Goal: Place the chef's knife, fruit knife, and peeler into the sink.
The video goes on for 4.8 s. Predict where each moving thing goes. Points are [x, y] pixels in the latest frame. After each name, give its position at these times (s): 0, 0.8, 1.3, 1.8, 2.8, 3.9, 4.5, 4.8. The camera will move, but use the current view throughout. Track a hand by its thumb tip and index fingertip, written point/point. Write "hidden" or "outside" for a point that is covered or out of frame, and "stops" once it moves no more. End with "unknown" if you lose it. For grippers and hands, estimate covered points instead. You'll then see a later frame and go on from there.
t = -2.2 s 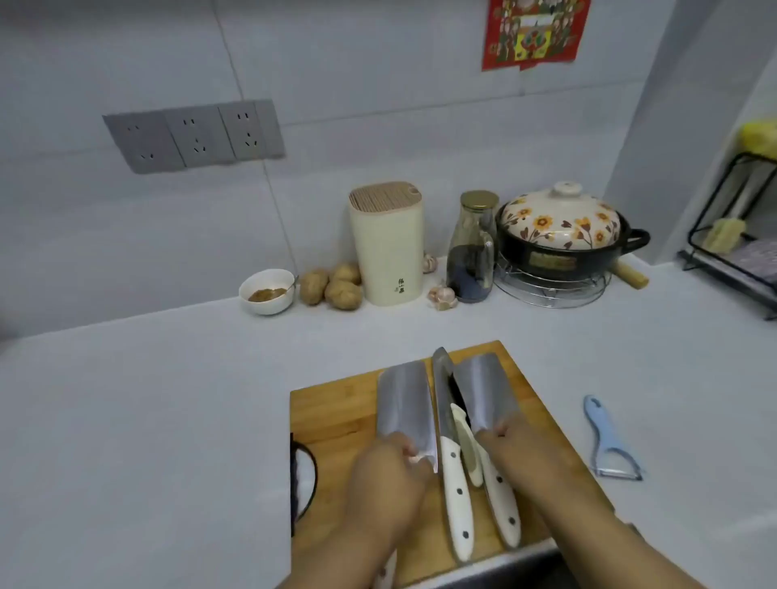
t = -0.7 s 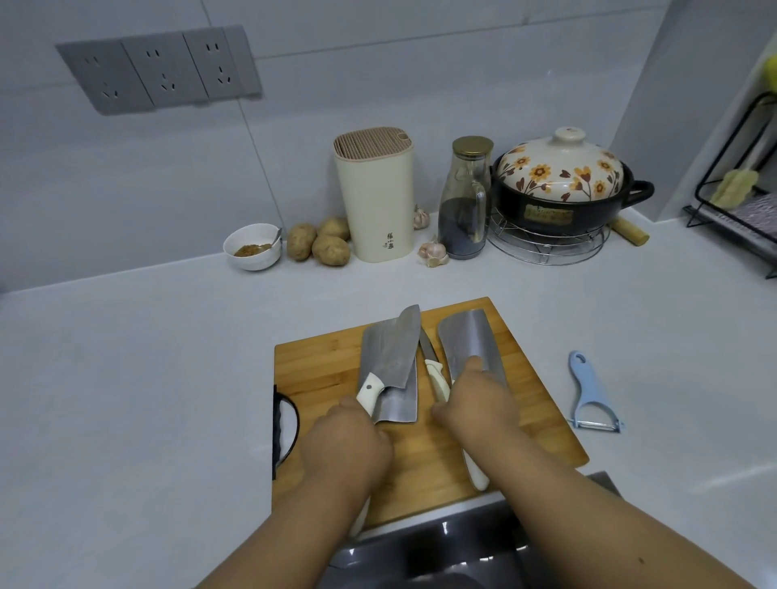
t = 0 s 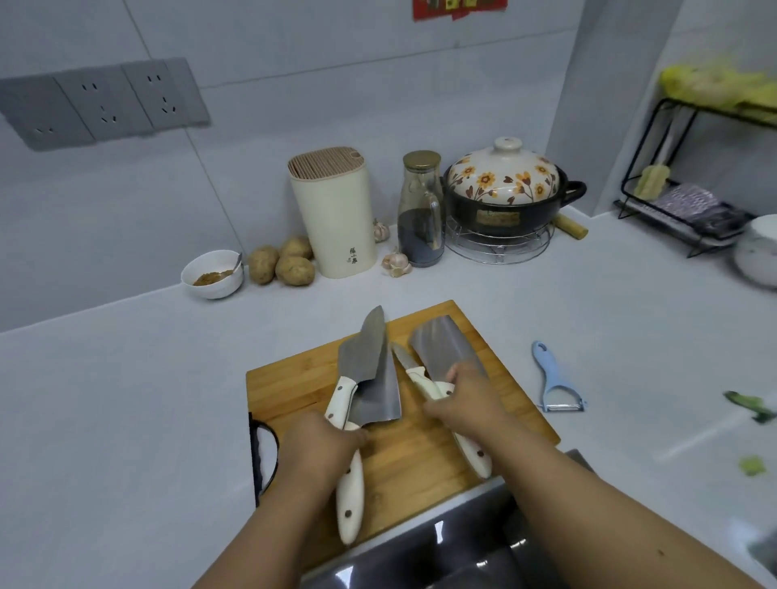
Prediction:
white-handled chef's knife and cleaver: [359, 401] [661, 421] outside outside outside outside stops
white-handled fruit knife and cleaver: [443, 379] outside hidden hidden outside outside stops
left hand: [365, 429]/[343, 434] [652, 467]/[613, 460] outside outside outside outside outside [618, 406]/[611, 396]
right hand: [424, 406]/[444, 379] outside outside outside outside outside outside [727, 424]/[720, 436]

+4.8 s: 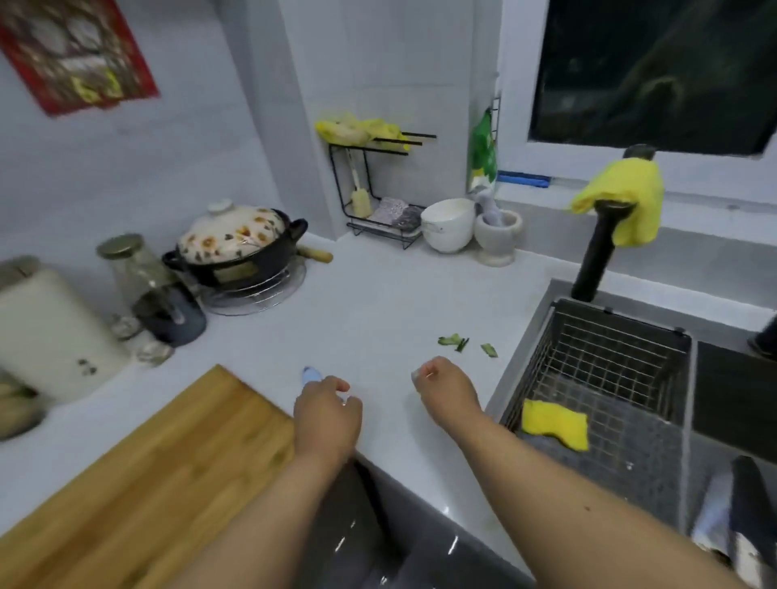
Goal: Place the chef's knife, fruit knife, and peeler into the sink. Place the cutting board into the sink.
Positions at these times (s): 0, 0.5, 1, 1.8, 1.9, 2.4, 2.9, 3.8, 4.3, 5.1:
light blue peeler: [312, 379] [330, 386] [523, 340] outside stops
wooden cutting board: [164, 504] [164, 504] [164, 504] [164, 504] [164, 504] [164, 504] [164, 504] [170, 536] [164, 541] [409, 407]
left hand: [349, 395]/[348, 388] [324, 384]/[333, 396] [476, 354]/[488, 367] [699, 428]/[715, 444] [705, 435]/[723, 451] [700, 425]/[716, 440] [486, 390]/[498, 401] outside outside [279, 345]/[295, 366]
right hand: [416, 369]/[418, 379] [338, 393]/[341, 405] [542, 349]/[534, 352] outside outside outside [569, 373]/[568, 377] [263, 411]/[271, 410] [276, 402]/[270, 421] [590, 327]/[580, 356]

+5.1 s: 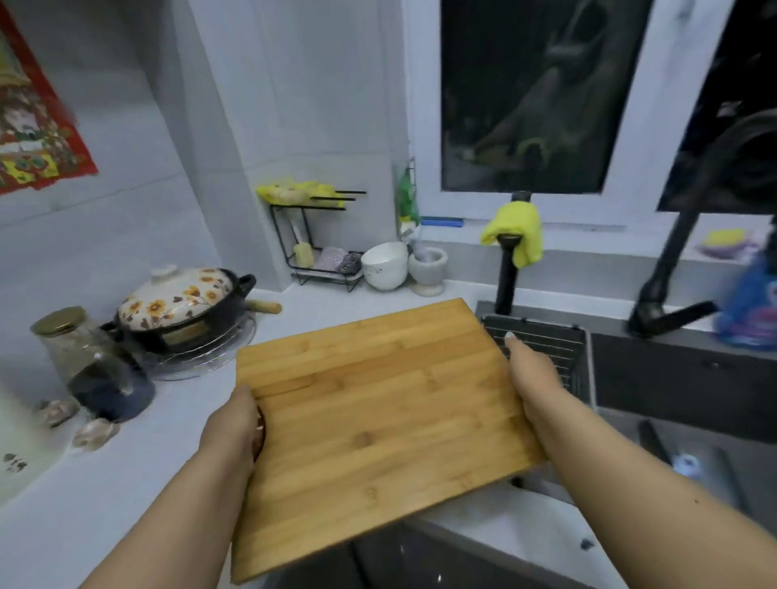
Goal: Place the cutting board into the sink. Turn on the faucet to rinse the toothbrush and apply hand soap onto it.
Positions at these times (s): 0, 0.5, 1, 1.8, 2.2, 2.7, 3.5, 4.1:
wooden cutting board: [379, 423] [660, 410] [738, 442] [692, 501] [675, 514] [715, 493] [718, 487] [718, 487]
left hand: [252, 388]/[267, 407] [518, 324]/[537, 353] [630, 336]/[643, 380] [611, 404]/[586, 439] [572, 442]/[552, 473] [637, 413]/[609, 417] [695, 315]/[688, 308] [695, 309]/[686, 308]
right hand: [507, 328]/[507, 355] outside outside outside outside outside outside outside

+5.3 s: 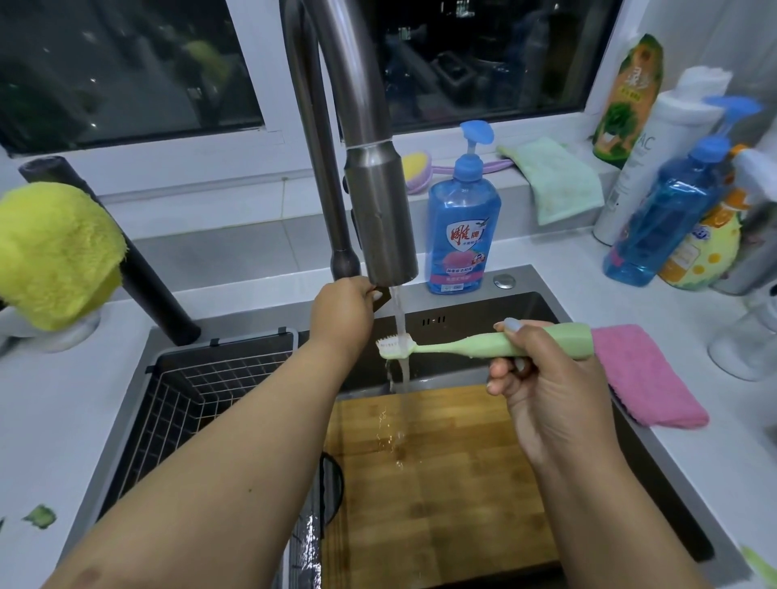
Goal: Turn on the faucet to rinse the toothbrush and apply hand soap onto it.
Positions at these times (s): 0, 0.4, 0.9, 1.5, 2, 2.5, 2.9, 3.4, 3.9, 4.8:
light green toothbrush: [488, 345] [494, 354] [500, 364] [498, 367] [499, 364] [503, 366] [537, 251] [556, 170] [559, 167] [486, 405]
left hand: [364, 301]/[368, 294] [372, 294]/[372, 294] [372, 289]/[375, 290] [368, 288]/[373, 293] [371, 289]/[372, 293] [385, 278]/[378, 273] [432, 211]/[436, 146] [440, 171]/[480, 111] [441, 176]/[481, 118] [359, 380]/[365, 350]
right hand: [500, 322]/[501, 322] [507, 335]/[500, 332] [512, 340]/[507, 344] [509, 343]/[508, 350] [509, 340]/[507, 345] [501, 345]/[498, 352] [565, 237]/[540, 251] [575, 165]/[565, 171] [576, 166]/[569, 169] [511, 401]/[498, 397]

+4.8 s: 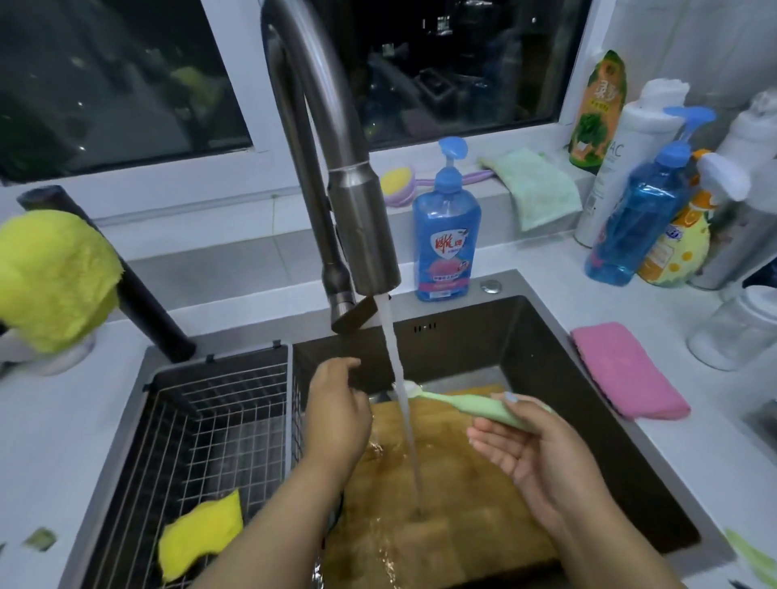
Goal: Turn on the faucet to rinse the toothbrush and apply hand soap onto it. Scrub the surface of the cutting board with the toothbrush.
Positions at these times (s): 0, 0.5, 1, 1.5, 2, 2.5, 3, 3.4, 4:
wooden cutting board: [435, 488] [437, 488] [438, 488] [425, 464] [413, 469] [407, 468] [409, 470] [405, 472] [411, 470]
light green toothbrush: [474, 404] [493, 450] [458, 465] [435, 466] [380, 470] [405, 427] [360, 426] [426, 434] [380, 480]
right hand: [499, 400]/[486, 397] [529, 433]/[506, 447] [470, 482]/[460, 467] [431, 484]/[436, 456] [377, 484]/[373, 441] [398, 439]/[404, 411] [363, 442]/[359, 399] [428, 444]/[431, 417] [380, 499]/[378, 447]

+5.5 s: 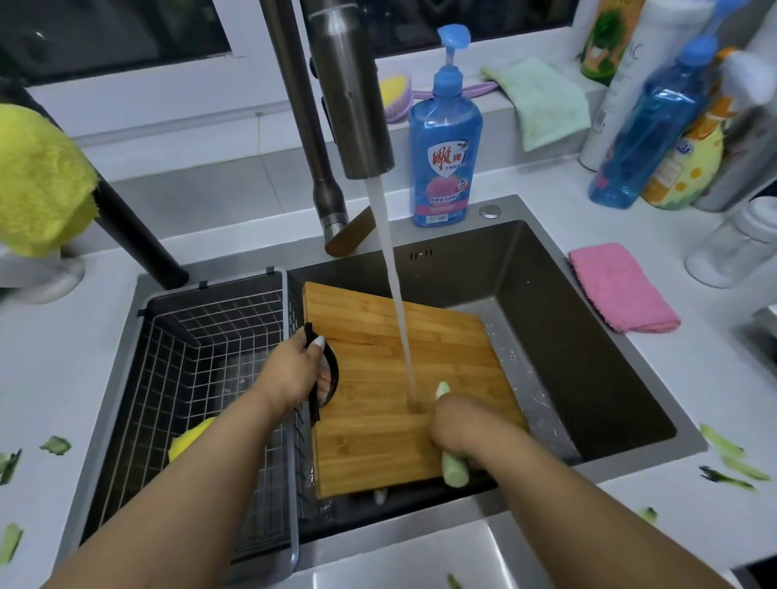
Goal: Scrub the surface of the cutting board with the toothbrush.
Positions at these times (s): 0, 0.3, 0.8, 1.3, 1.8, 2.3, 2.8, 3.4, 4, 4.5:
light green toothbrush: [449, 437] [423, 429] [461, 419] [406, 435] [466, 388] [444, 382] [465, 348] [445, 328] [370, 343] [385, 340]
left hand: [320, 336]/[330, 338] [321, 336]/[330, 341] [311, 329]/[309, 337] [307, 337]/[300, 330] [307, 328]/[306, 329] [312, 321]/[311, 326] [320, 326]/[318, 329] stops
right hand: [442, 420]/[441, 425] [420, 421]/[416, 425] [458, 420]/[446, 387] [413, 441]/[386, 398] [467, 385]/[462, 380] [442, 380]/[445, 378] [472, 347]/[474, 345] [444, 330]/[442, 310] [370, 349]/[364, 326] [386, 352]/[381, 336]

